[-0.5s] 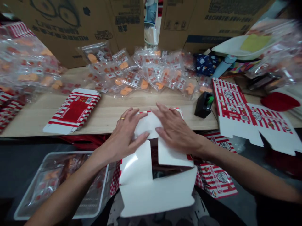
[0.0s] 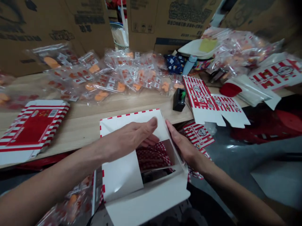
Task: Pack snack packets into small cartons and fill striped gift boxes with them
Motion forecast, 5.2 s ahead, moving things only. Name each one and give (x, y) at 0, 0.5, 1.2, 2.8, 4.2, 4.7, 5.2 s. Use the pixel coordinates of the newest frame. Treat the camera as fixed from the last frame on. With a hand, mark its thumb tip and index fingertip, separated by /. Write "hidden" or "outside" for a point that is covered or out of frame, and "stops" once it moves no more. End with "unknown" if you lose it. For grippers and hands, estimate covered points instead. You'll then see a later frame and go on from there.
red-and-white striped gift box with white flaps: (142, 163) (143, 162) (144, 159) (110, 101) (121, 97) (125, 111) (127, 103)
left hand: (159, 125)/(161, 140) (166, 147)/(172, 135) (126, 150)/(113, 111) (88, 99)/(70, 69) (24, 46)/(78, 62) (96, 72)/(105, 60) (120, 79)/(123, 75)
right hand: (172, 131)/(163, 119) (178, 136)/(167, 124) (163, 145)/(164, 118) (147, 92)/(141, 66) (130, 22)/(126, 4) (113, 85)/(104, 81) (144, 99)/(140, 83)

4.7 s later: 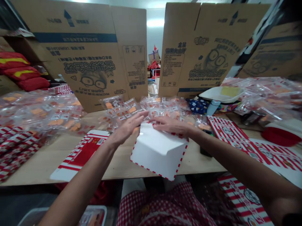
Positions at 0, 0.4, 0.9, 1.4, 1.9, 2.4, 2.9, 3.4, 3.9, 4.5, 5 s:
red-and-white striped gift box with white flaps: (159, 149) (161, 143) (168, 140) (169, 141) (167, 142) (167, 141) (168, 143) (168, 143) (165, 145) (168, 164) (151, 141)
left hand: (147, 122)/(150, 112) (158, 124)/(159, 119) (163, 132)/(162, 129) (165, 141)/(162, 128) (160, 134)/(163, 124) (162, 132)/(164, 130) (159, 134)/(158, 123) (159, 133)/(159, 125) (155, 138)/(157, 134) (147, 184)/(161, 172) (139, 174)/(161, 154)
right hand: (152, 127)/(146, 123) (175, 141)/(172, 126) (179, 133)/(177, 128) (169, 129)/(168, 131) (176, 147)/(168, 126) (171, 132)/(169, 131) (169, 128)/(166, 125) (173, 132)/(168, 126) (172, 134)/(163, 126) (204, 141)/(192, 132) (196, 138)/(190, 130)

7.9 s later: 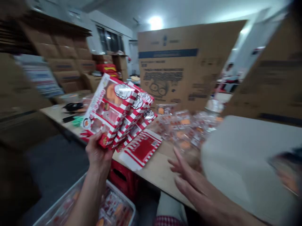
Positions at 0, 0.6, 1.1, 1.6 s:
stack of filled striped snack cartons: (118, 113) hidden outside outside

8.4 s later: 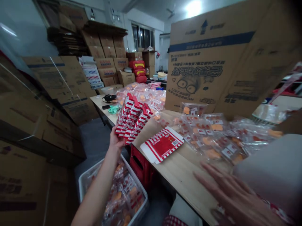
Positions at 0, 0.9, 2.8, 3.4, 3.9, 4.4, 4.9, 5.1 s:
red-and-white striped gift box with white flaps: (273, 185) (273, 185) (273, 185) outside (242, 207) outside outside outside
bunch of filled striped snack cartons: (133, 119) outside hidden hidden hidden outside outside outside
left hand: (120, 124)/(125, 124) (204, 129)/(211, 123) unknown

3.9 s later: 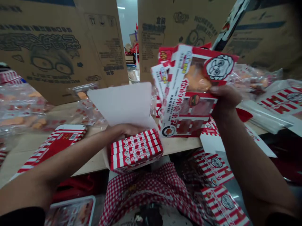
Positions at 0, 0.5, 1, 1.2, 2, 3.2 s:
red-and-white striped gift box with white flaps: (134, 143) (141, 148) (146, 145) (148, 144) (148, 145) (147, 139)
bunch of filled striped snack cartons: hidden (105, 112) (124, 124) (121, 124) (133, 123) (136, 118)
left hand: (148, 127)/(147, 123) (127, 150)/(132, 142) (118, 149)/(115, 152) (120, 145)/(114, 143) (119, 144)/(114, 149) (134, 130)/(133, 127)

